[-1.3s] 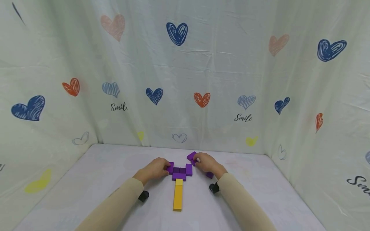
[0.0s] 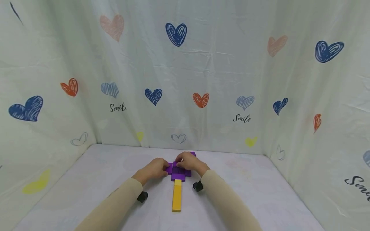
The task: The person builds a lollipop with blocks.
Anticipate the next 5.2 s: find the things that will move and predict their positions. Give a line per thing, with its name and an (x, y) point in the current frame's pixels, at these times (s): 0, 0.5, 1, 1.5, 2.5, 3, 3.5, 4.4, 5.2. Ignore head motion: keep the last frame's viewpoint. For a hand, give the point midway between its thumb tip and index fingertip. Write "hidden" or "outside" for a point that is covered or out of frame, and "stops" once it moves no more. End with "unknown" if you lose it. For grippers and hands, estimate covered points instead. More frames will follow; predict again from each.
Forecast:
small purple cube block: (208, 174) (208, 174) (208, 174) (208, 174) (208, 174) (210, 174) (207, 173) (193, 163) (182, 161)
right hand: (174, 165) (173, 166) (175, 165) (186, 168) (203, 174) (206, 177) (205, 176) (192, 164) (180, 161)

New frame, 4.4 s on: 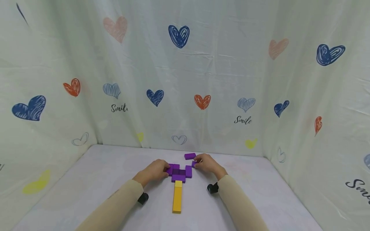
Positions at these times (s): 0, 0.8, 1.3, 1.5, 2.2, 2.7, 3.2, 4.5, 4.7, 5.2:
small purple cube block: (194, 164) (183, 162) (182, 163) (182, 163) (182, 165) stops
purple rectangular block: (190, 156) (190, 156) (190, 156) (190, 156) (190, 156) (190, 156) (188, 156) (184, 158) (182, 158) (178, 161)
right hand: (193, 165) (181, 162) (180, 163) (180, 164) (180, 166) (179, 167) (187, 160) (185, 159) (183, 160) (179, 162)

